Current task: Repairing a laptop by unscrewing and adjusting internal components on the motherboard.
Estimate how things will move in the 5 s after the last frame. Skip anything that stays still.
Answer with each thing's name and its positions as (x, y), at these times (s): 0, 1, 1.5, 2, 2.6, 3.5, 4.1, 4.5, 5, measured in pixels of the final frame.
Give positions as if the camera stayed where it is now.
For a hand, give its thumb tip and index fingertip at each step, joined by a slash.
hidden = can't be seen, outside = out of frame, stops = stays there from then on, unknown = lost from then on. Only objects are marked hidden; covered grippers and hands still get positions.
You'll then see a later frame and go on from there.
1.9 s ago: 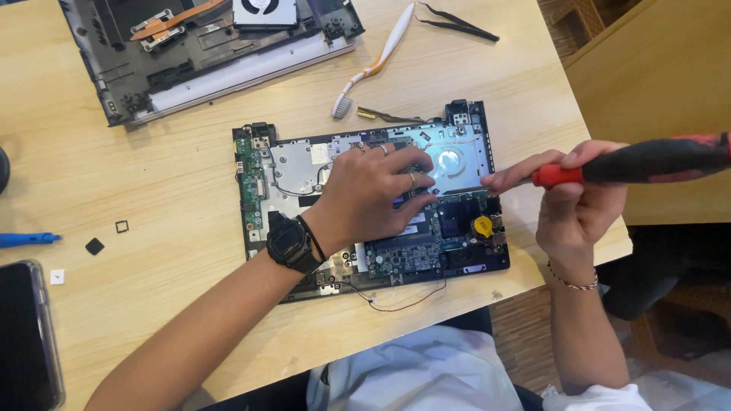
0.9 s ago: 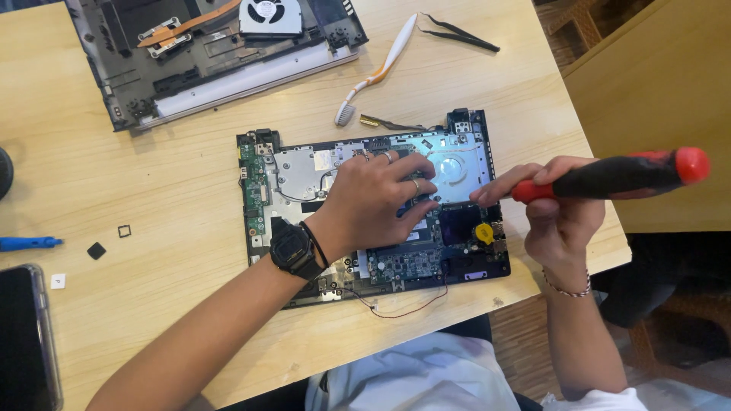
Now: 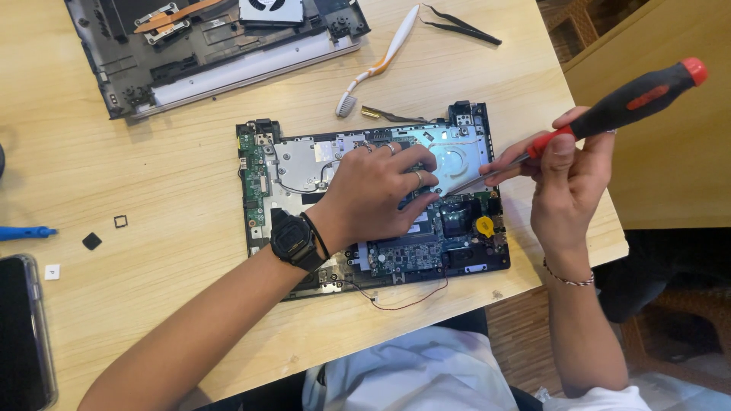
red and black screwdriver: (577, 129) (574, 128) (573, 131) (561, 140) (533, 144) (501, 175) stops
left hand: (438, 195)/(429, 186) (439, 196)/(428, 185) (438, 197)/(432, 187) (440, 196)/(432, 188) (461, 194)/(459, 186) (453, 186)/(463, 179) (455, 188)/(464, 181) stops
right hand: (564, 139)/(554, 128) (559, 137)/(552, 128) (557, 139)/(551, 127) (536, 158)/(536, 139) (461, 172)/(481, 161) (522, 160)/(531, 132) (523, 160)/(541, 130) (524, 156)/(541, 129) (517, 160)/(534, 131)

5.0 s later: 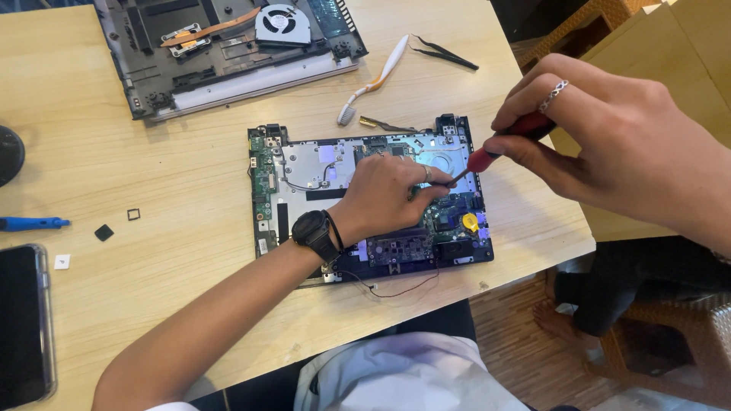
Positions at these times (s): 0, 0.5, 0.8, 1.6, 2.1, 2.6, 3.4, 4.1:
red and black screwdriver: (484, 158) (485, 163) (487, 164) (485, 166) (485, 164) (485, 161) (489, 175) (490, 169)
left hand: (446, 190)/(450, 181) (449, 192)/(449, 189) (451, 188)/(453, 188) (456, 186)/(462, 184) (451, 181)/(463, 185) (453, 183)/(463, 183) (466, 193)/(464, 187) (459, 185)/(470, 189)
right hand: (496, 146)/(508, 121) (504, 169)/(512, 119) (529, 186)/(508, 113) (486, 196)/(490, 130) (526, 171)/(503, 122) (521, 160)/(502, 136) (487, 161)/(568, 144) (516, 173)/(514, 133)

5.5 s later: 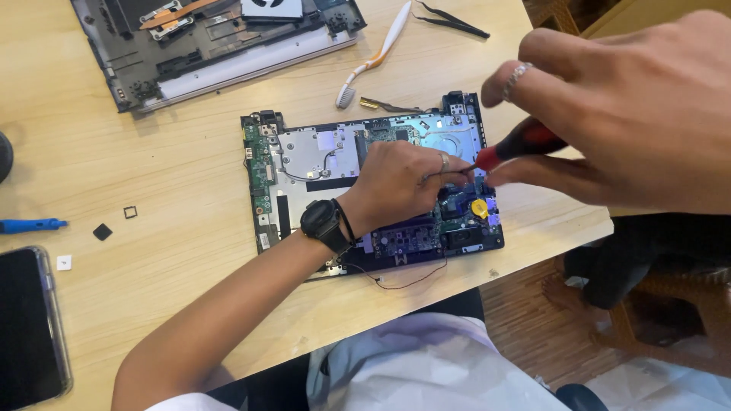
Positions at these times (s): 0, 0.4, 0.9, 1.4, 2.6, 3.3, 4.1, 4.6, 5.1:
red and black screwdriver: (496, 154) (493, 159) (495, 158) (496, 158) (498, 157) (582, 113) (345, 39) (343, 39) (397, 25)
left hand: (460, 168)/(473, 170) (467, 175)/(472, 170) (469, 182)/(475, 162) (460, 168)/(473, 170) (457, 170)/(475, 169) (418, 91)/(420, 92) (311, 140)/(328, 118) (328, 119)/(327, 113) (277, 55)/(267, 50)
right hand: (490, 184)/(502, 87) (492, 161)/(560, 123) (506, 174)/(529, 125) (540, 151)/(506, 141) (535, 193)/(508, 117) (607, 121)/(647, 56) (363, 44)/(389, 14) (364, 43)/(391, 13) (441, 8)/outside

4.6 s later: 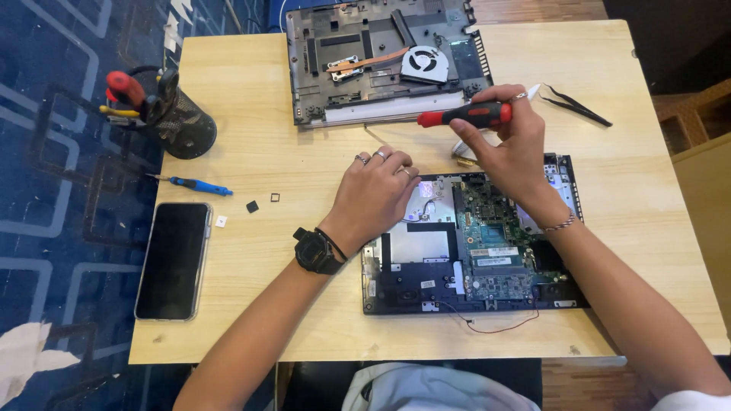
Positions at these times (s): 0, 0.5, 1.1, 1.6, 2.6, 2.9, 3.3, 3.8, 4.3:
red and black screwdriver: (440, 118) (490, 109) (488, 116) (485, 119) (491, 116) (492, 114) (488, 116) (523, 96) (549, 157)
left hand: (415, 179)/(414, 173) (386, 130)/(378, 126) (377, 126)/(379, 123) (378, 126)/(383, 123) (381, 127)/(387, 125) (381, 128)/(387, 124) (382, 131)/(388, 130) (399, 137)/(398, 117) (398, 136)/(405, 138)
right hand: (458, 121)/(484, 99) (531, 99)/(548, 91) (526, 115)/(546, 100) (522, 117)/(541, 101) (536, 107)/(546, 99) (539, 108)/(549, 102) (533, 108)/(535, 105) (583, 84)/(599, 83) (596, 149)/(612, 124)

